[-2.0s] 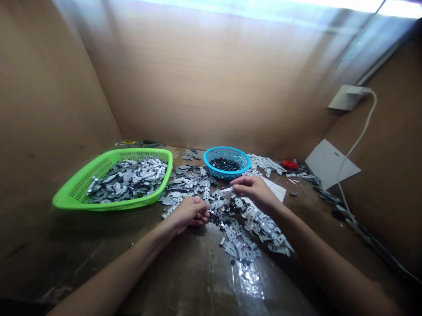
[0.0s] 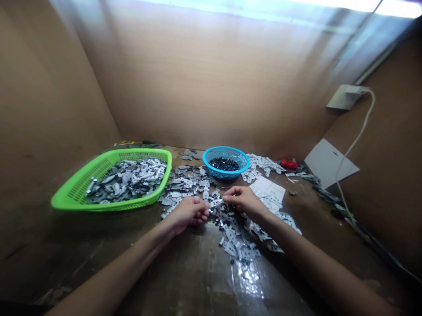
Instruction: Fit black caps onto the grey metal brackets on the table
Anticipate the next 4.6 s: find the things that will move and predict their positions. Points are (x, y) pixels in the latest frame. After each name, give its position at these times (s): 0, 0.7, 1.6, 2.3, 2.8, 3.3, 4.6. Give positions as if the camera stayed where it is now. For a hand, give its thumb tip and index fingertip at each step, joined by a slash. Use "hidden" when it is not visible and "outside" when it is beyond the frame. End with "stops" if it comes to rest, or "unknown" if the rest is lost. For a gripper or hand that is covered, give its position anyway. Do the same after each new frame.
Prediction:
left hand: (212, 205)/(208, 211) (211, 206)/(209, 209) (174, 173)/(187, 174) (201, 194)/(205, 195) (213, 198)/(213, 200) (207, 196)/(206, 200) (206, 202)/(206, 204)
right hand: (225, 198)/(225, 197) (224, 199)/(227, 206) (227, 190)/(221, 190) (221, 199)/(215, 195) (224, 196)/(222, 194) (221, 197)/(217, 193) (221, 210)/(217, 209)

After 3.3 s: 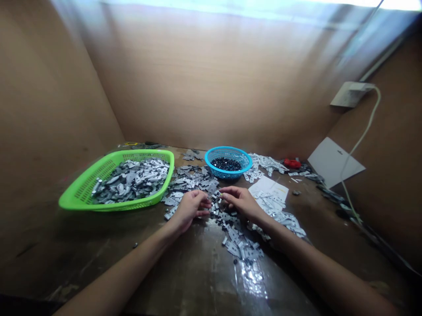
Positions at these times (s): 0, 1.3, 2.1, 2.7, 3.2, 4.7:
grey metal bracket: (214, 199) (214, 198) (217, 209) (216, 208) (216, 206) (214, 200)
left hand: (209, 196)/(208, 200) (209, 202)/(209, 204) (212, 212)/(213, 215) (213, 211)/(212, 214) (212, 208)/(211, 212) (211, 202)/(208, 207)
right hand: (224, 197)/(219, 193) (223, 210)/(220, 209) (226, 201)/(225, 198) (227, 211)/(224, 208) (225, 206)/(224, 205) (230, 207)/(227, 206)

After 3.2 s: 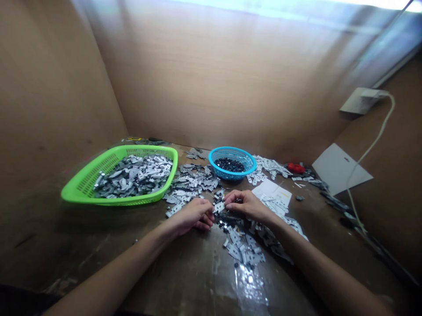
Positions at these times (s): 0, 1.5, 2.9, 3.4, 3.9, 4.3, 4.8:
light grey metal plate: hidden hidden hidden hidden hidden (257, 192) (241, 189)
right hand: (229, 207)/(227, 206) (233, 209)/(229, 207) (223, 214)/(222, 211) (231, 206)/(227, 204) (273, 199)/(265, 195) (262, 193)/(260, 192) (249, 191)/(245, 189)

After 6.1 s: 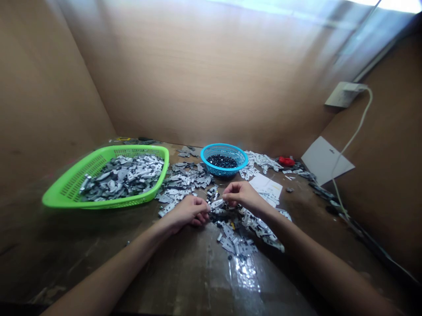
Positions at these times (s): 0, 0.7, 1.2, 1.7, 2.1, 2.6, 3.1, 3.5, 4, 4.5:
left hand: (212, 208)/(209, 213) (212, 208)/(209, 213) (212, 204)/(209, 208) (211, 202)/(208, 207) (213, 201)/(212, 206) (213, 202)/(213, 207) (180, 169)/(189, 172) (207, 204)/(208, 206) (211, 202)/(207, 210) (205, 196)/(201, 196)
right hand: (224, 198)/(225, 197) (223, 198)/(225, 197) (224, 198)/(223, 202) (223, 197)/(224, 203) (221, 192)/(218, 200) (217, 198)/(221, 206) (227, 182)/(222, 183) (219, 206)/(210, 203) (217, 204)/(213, 202) (227, 195)/(224, 194)

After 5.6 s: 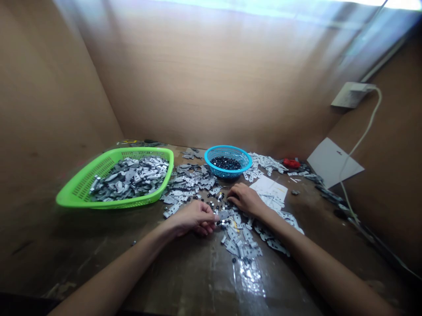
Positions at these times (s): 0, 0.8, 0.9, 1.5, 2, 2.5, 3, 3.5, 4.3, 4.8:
grey metal bracket: (224, 214) (222, 212) (222, 212) (220, 208) (219, 207) (218, 206) (217, 200) (215, 197) (217, 209) (216, 210)
small black cap: hidden hidden hidden (226, 195) (222, 204) hidden hidden hidden hidden hidden
left hand: (220, 218)/(214, 221) (218, 210)/(213, 216) (218, 210)/(213, 216) (217, 209)/(213, 217) (216, 208)/(212, 216) (216, 207)/(212, 216) (213, 201)/(209, 209) (211, 199)/(208, 206) (217, 210)/(215, 216) (216, 208)/(215, 214)
right hand: (230, 198)/(230, 197) (231, 198)/(229, 196) (231, 198)/(229, 198) (231, 197)/(228, 194) (226, 206)/(226, 204) (228, 197)/(227, 198) (228, 196)/(229, 201) (229, 204)/(227, 203) (221, 211)/(221, 206) (220, 214)/(219, 211)

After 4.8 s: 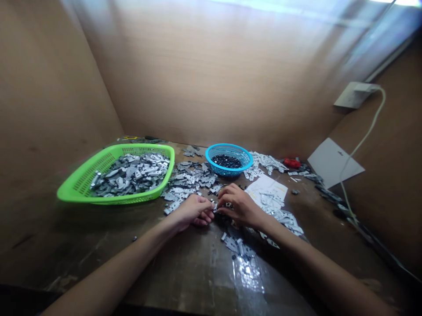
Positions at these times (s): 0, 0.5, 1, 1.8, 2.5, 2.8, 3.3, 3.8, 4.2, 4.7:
grey metal bracket: (216, 207) (220, 204) (224, 202) (221, 204) (220, 205) (220, 205) (220, 204) (219, 202) (218, 200) (218, 205)
light grey metal plate: hidden hidden hidden (233, 190) (223, 198) (222, 200) (221, 202) (219, 200) (219, 199) (219, 204)
right hand: (220, 212)/(219, 208) (231, 199)/(229, 198) (272, 195)/(268, 192) (240, 186)/(237, 184) (230, 194)/(231, 193) (229, 195)/(230, 194) (227, 196)/(229, 196) (227, 195)/(226, 194) (228, 195)/(226, 201) (222, 200)/(220, 205)

